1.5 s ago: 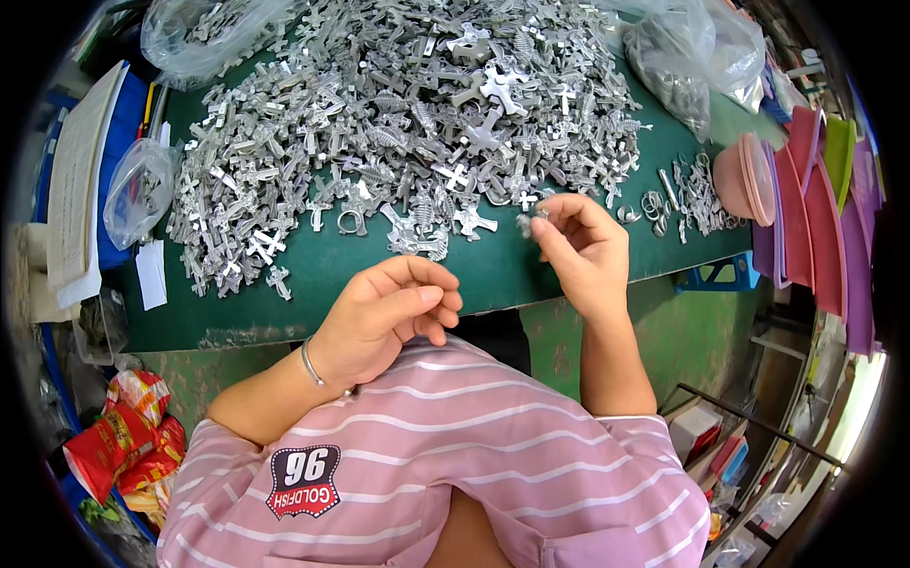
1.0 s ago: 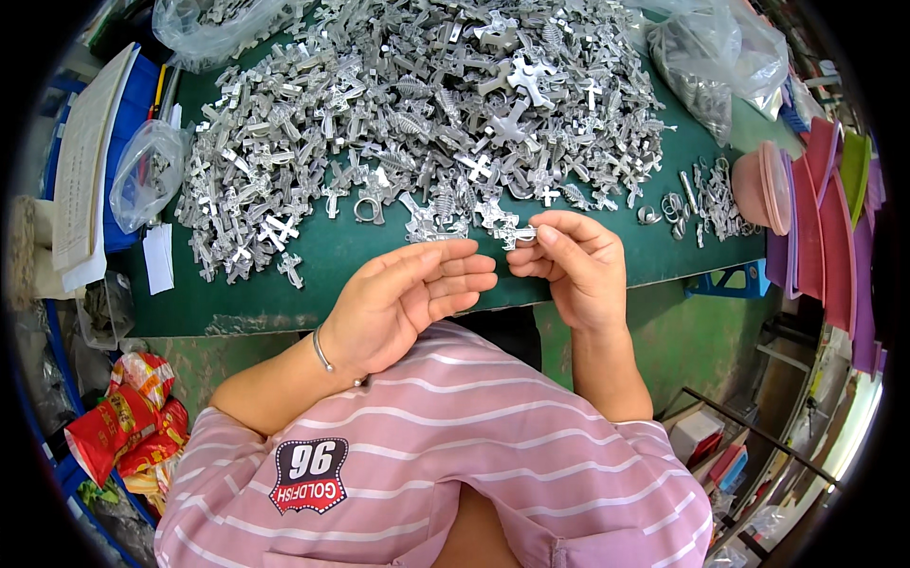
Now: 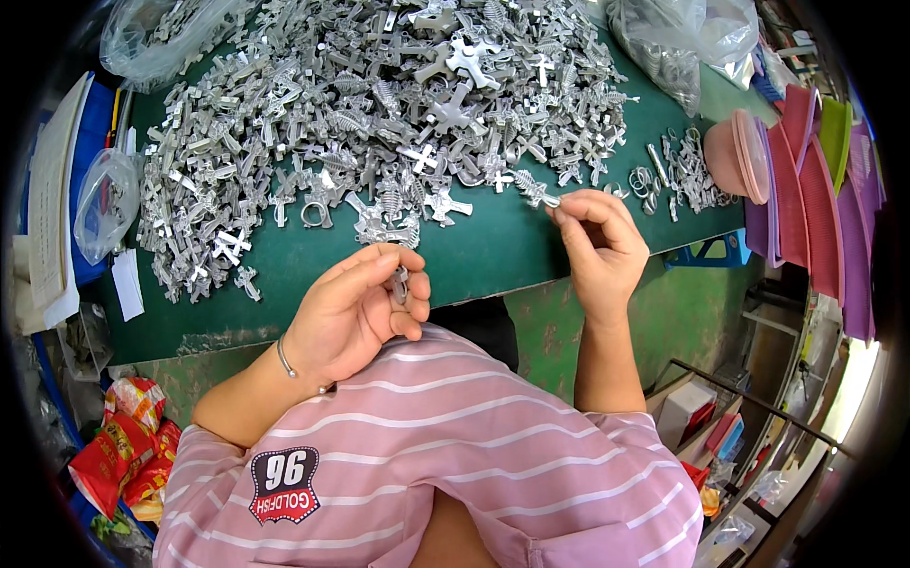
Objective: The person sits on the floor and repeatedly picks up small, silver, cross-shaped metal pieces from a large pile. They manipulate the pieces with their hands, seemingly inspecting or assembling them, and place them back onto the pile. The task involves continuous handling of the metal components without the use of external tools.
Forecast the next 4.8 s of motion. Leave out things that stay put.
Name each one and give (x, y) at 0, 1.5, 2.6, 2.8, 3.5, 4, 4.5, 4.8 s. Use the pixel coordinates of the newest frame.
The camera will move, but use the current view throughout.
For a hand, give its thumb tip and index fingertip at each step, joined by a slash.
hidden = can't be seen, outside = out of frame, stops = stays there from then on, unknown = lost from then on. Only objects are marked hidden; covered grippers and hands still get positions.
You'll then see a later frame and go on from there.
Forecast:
small silver cross: (400, 284) (427, 268) hidden hidden hidden hidden hidden hidden
small silver cross: hidden (572, 172) (559, 192) (551, 195) hidden hidden hidden hidden
small silver cross: hidden hidden hidden hidden (554, 159) (557, 170) (515, 221) (486, 222)
left hand: (381, 253)/(419, 258) (402, 242)/(451, 242) stops
right hand: (566, 214)/(569, 206) (539, 200)/(524, 191) (566, 188)/(587, 166) (571, 193)/(581, 178) (564, 161)/(571, 155) (568, 168)/(566, 153) (532, 219)/(527, 205) (492, 241)/(491, 226)

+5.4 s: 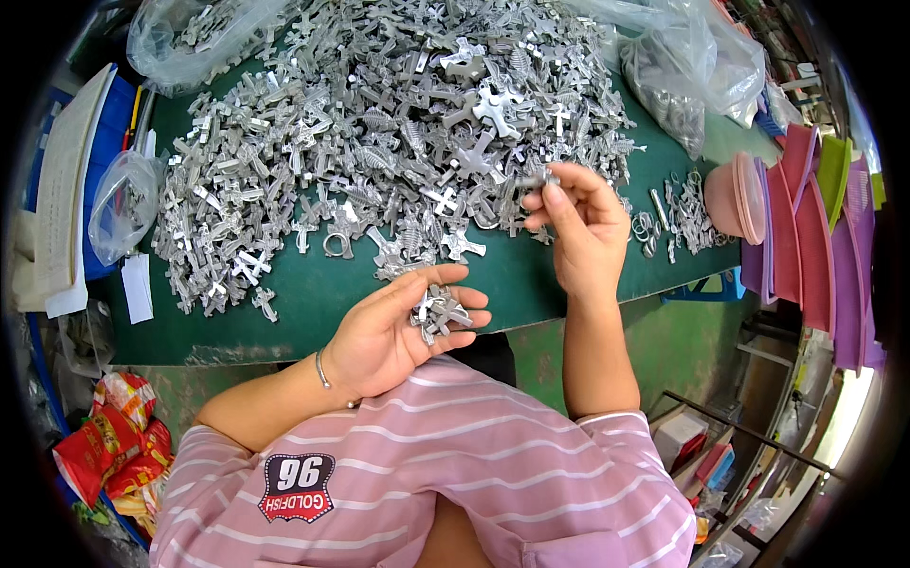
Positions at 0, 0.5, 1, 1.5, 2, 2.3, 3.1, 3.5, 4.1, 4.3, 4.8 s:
handful of silver crosses: (439, 312) (439, 312) (439, 309) (439, 309) (440, 308) (437, 310) (439, 331) (439, 341) (150, 242) (132, 258) (256, 360)
small silver cross: (537, 180) (517, 227) hidden hidden hidden hidden hidden hidden hidden hidden hidden
small silver cross: hidden hidden (547, 196) (547, 213) (542, 233) (452, 292) hidden hidden hidden hidden hidden
right hand: (546, 191)/(547, 173) (533, 244)/(561, 197) (538, 222)/(548, 208) (561, 220)/(560, 209) (552, 243)/(545, 236) (549, 197)/(549, 178) (569, 246)/(581, 244) (559, 260)/(575, 262) (499, 290)/(496, 280) (473, 286)/(470, 276) (330, 218)/(326, 206)

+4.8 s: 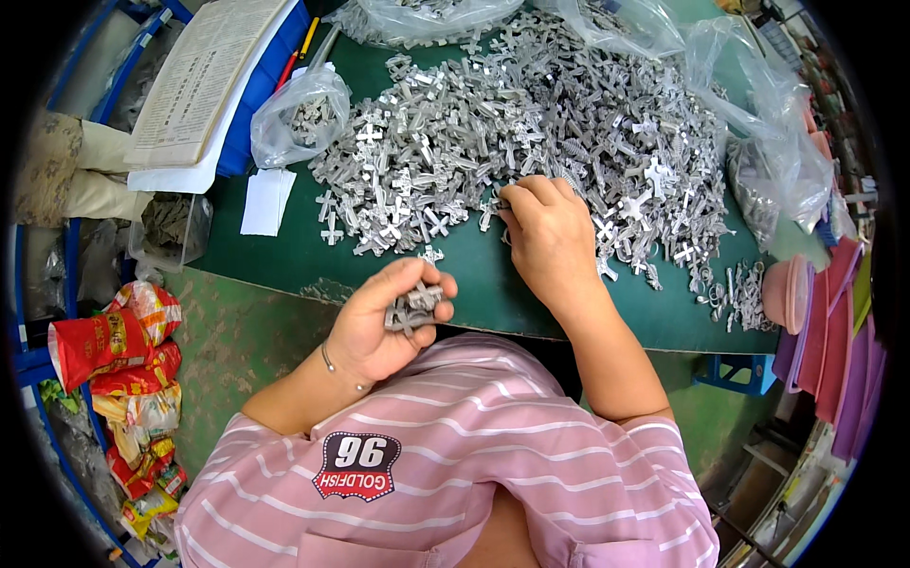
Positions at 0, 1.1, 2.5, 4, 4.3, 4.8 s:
handful of silver crosses: (412, 308) (419, 285) (314, 202) (400, 287) (395, 293) (379, 275)
left hand: (408, 261)/(426, 274) (431, 250)/(442, 254) (303, 167)/(328, 161) (403, 238)/(428, 256) (393, 243)/(421, 263) (395, 250)/(404, 244)
right hand: (513, 211)/(514, 200) (490, 247)/(481, 223) (471, 201)/(467, 175) (465, 240)/(456, 224) (437, 238)/(416, 220) (438, 220)/(432, 213)

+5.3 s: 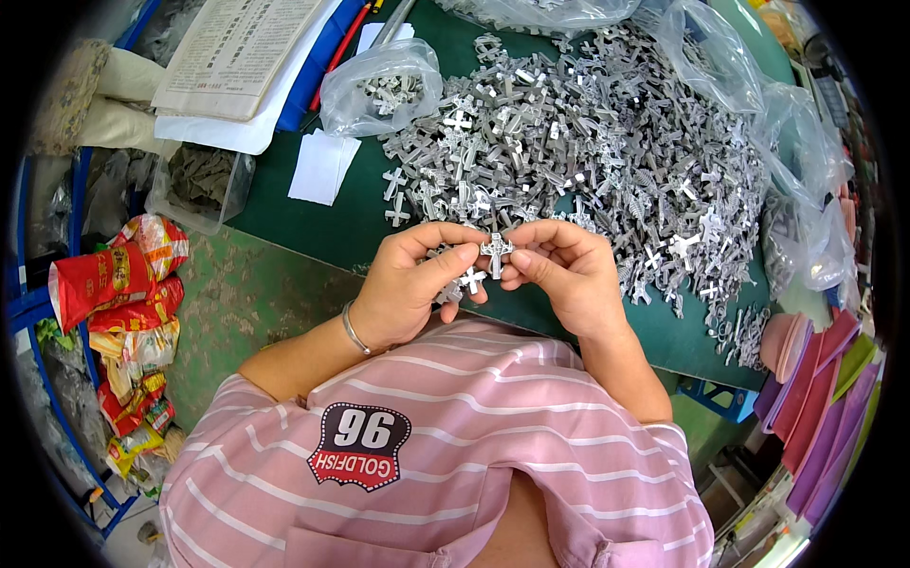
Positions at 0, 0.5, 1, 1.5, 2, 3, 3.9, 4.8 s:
handful of silver crosses: (455, 278) (446, 304) (450, 289) (456, 290) (451, 302) (471, 298) (467, 302) (473, 294)
small silver cross: hidden hidden hidden hidden hidden hidden (521, 214) (508, 258)
left hand: (467, 247)/(484, 241) (455, 271)/(470, 271) (455, 251)/(472, 256) (459, 250)/(479, 253) (464, 269)/(474, 275) (496, 273)/(504, 274) (479, 266)/(490, 274) (502, 276)/(505, 277)
right hand: (516, 253)/(509, 237) (480, 222)/(473, 197) (503, 266)/(502, 218) (516, 277)/(511, 236) (529, 231)/(535, 210) (539, 275)/(559, 243) (525, 235)/(524, 216) (529, 265)/(540, 242)

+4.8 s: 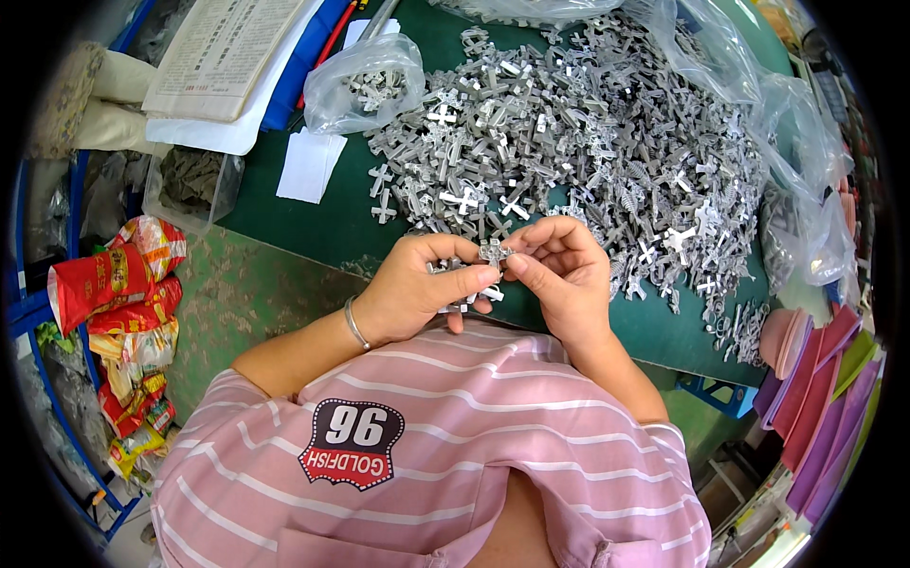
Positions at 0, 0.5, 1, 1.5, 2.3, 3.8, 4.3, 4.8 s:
handful of silver crosses: (461, 290) (460, 289) (542, 246) (786, 164) hidden hidden hidden hidden
small silver cross: hidden hidden hidden hidden hidden (506, 250) (499, 242) (494, 236)
small silver cross: hidden hidden hidden hidden hidden hidden (568, 206) (556, 225)
left hand: (489, 271)/(494, 273) (485, 273)/(492, 271) (559, 251)/(569, 212) (535, 216)/(544, 206) (518, 246)/(528, 233) (481, 199)/(536, 228) (478, 197)/(529, 220) (478, 200)/(523, 213)
right hand: (516, 260)/(527, 236) (528, 256)/(531, 234) (599, 202)/(549, 181) (807, 173)/(795, 146) (581, 246)/(594, 227) (576, 224)/(581, 209) (574, 231)/(574, 223) (577, 244)/(584, 240)

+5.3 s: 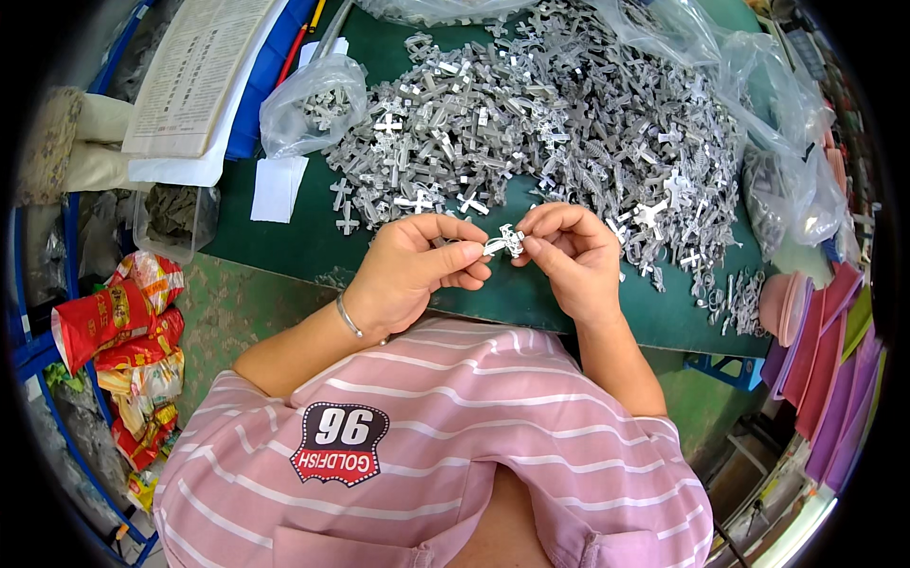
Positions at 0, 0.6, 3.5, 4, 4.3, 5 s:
small silver cross: (463, 237) (476, 241) hidden (454, 269) (453, 269) (474, 245)
small silver cross: (505, 241) (440, 259) hidden hidden hidden hidden
small silver cross: hidden hidden hidden (572, 127) (567, 170) (499, 249)
left hand: (471, 245)/(479, 237) (434, 189)/(501, 212) unknown
right hand: (530, 242)/(536, 230) (503, 272)/(497, 260) (569, 185)/(560, 168) (584, 163)/(583, 139) (586, 169)/(578, 161) (535, 249)/(535, 235)

